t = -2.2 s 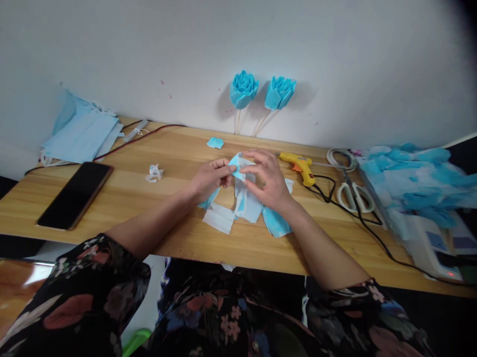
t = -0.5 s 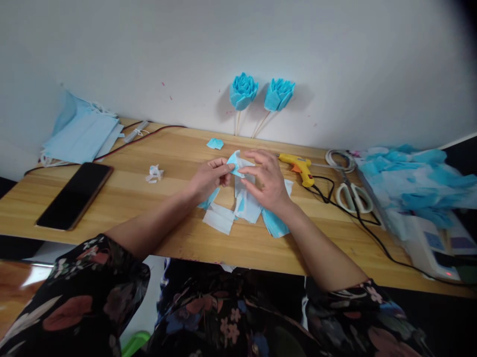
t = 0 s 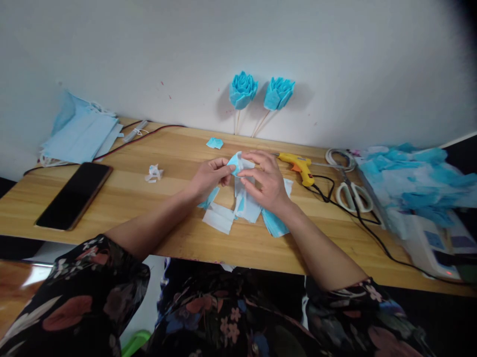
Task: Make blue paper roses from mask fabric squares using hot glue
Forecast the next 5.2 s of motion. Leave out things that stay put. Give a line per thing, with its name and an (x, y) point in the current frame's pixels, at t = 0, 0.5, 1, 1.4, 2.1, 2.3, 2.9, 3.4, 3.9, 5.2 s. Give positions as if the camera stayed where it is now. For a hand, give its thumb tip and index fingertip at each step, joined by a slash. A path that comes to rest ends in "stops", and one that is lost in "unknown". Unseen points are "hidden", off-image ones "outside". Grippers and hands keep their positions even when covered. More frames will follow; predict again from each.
right hand: (242, 179)/(237, 178) (247, 179)/(243, 169) (243, 177)/(240, 175) (243, 176)/(241, 177) (245, 177)/(243, 163) (245, 177)/(240, 167) (244, 177)/(239, 177) (244, 176)/(240, 176) (242, 179)/(238, 175) (243, 175)/(246, 154)

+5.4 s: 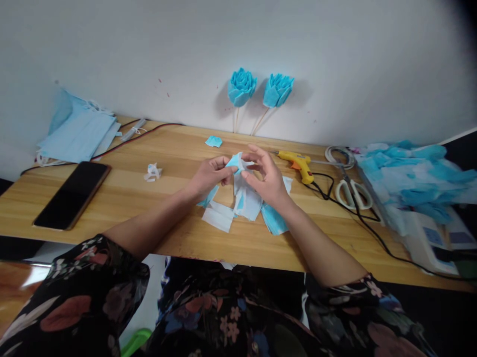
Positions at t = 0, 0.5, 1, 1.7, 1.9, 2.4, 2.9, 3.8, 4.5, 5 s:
folded blue and white mask fabric piece: (237, 163) (238, 165) (238, 166) (237, 164) (237, 166) (241, 175) stops
left hand: (241, 168)/(231, 173) (243, 171)/(233, 175) (244, 174)/(235, 177) (241, 171)/(230, 176) (241, 173)/(231, 177) (245, 182)/(232, 184) (244, 177)/(235, 183) (244, 171)/(235, 179) (243, 167)/(232, 180) (246, 178)/(235, 182)
right hand: (242, 173)/(247, 146) (242, 174)/(244, 145) (241, 175)/(241, 148) (243, 173)/(239, 154) (249, 166)/(242, 153) (242, 172)/(238, 159) (245, 169)/(241, 157) stops

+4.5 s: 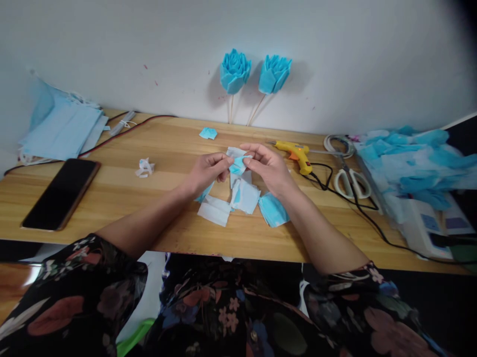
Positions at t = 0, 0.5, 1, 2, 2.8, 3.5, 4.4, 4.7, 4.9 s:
left hand: (238, 159)/(228, 173) (242, 170)/(231, 175) (240, 168)/(229, 174) (237, 164)/(229, 171) (242, 172)/(231, 173) (241, 173)/(231, 175) (237, 171)/(228, 175) stops
right hand: (242, 160)/(239, 148) (241, 160)/(239, 149) (240, 161)/(238, 150) (251, 149)/(244, 137) (247, 154)/(246, 156) (241, 159)/(240, 146) (244, 159)/(243, 143) (243, 161)/(241, 146) (245, 159)/(242, 141)

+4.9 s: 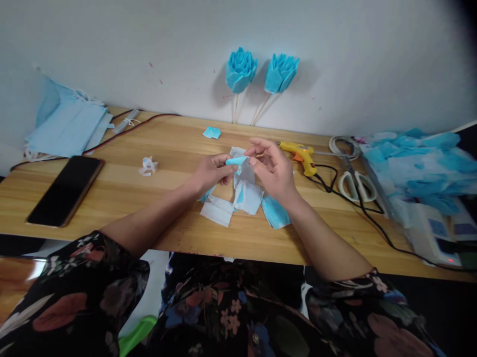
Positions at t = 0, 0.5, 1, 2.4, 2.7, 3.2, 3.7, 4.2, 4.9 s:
left hand: (239, 169)/(232, 173) (244, 173)/(235, 177) (239, 169)/(234, 172) (242, 166)/(234, 170) (239, 164)/(232, 169) (242, 164)/(235, 168) (241, 160)/(236, 168) (238, 155)/(230, 165) (242, 166)/(235, 168)
right hand: (249, 160)/(247, 141) (247, 166)/(235, 151) (243, 167)/(231, 152) (248, 167)/(231, 150) (251, 158)/(248, 136) (241, 167)/(239, 145) (245, 165)/(241, 145) (245, 168)/(239, 148) (238, 170)/(234, 149)

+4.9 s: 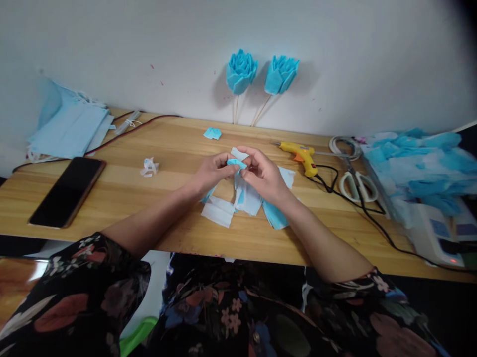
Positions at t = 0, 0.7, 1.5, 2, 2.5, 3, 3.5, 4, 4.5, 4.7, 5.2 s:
folded blue and white mask fabric piece: (237, 164) (237, 165) (238, 166) (235, 163) (241, 167) (241, 159) (243, 154) (238, 155) (242, 161) stops
left hand: (243, 167)/(236, 169) (244, 167)/(239, 170) (241, 169)/(239, 171) (238, 165)/(235, 168) (243, 164)/(238, 167) (240, 162)/(233, 170) (241, 157)/(238, 157) (241, 166)/(232, 170) (246, 171)/(235, 172) (246, 170)/(233, 173) (247, 170)/(243, 156)
right hand: (239, 171)/(235, 150) (240, 174)/(233, 153) (238, 172)/(234, 153) (252, 160)/(244, 145) (248, 167)/(239, 153) (248, 162)/(242, 148) (248, 161)/(244, 146) (249, 159)/(243, 145) (247, 160)/(242, 145) (254, 152)/(246, 143) (247, 159)/(243, 144)

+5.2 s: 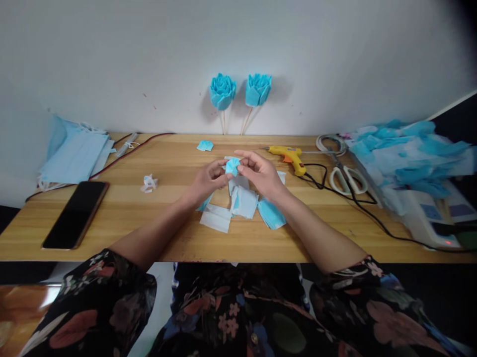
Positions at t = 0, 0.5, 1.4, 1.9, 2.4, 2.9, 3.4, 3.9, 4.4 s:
folded blue and white mask fabric piece: (233, 167) (232, 165) (233, 170) (234, 166) (237, 175) (239, 179) (237, 174) (234, 168) (236, 166)
left hand: (237, 177)/(233, 165) (238, 177)/(232, 180) (237, 180)/(225, 186) (234, 171)/(228, 179) (235, 177)/(230, 183) (240, 181)/(233, 186) (233, 175)/(229, 181) (231, 170)/(227, 176) (229, 167)/(225, 179)
right hand: (237, 167)/(232, 154) (237, 166)/(234, 153) (234, 170)/(229, 153) (238, 165)/(235, 149) (236, 165)/(231, 154) (235, 170)/(230, 155) (244, 156)/(238, 146) (241, 158)/(236, 162) (241, 160)/(244, 164)

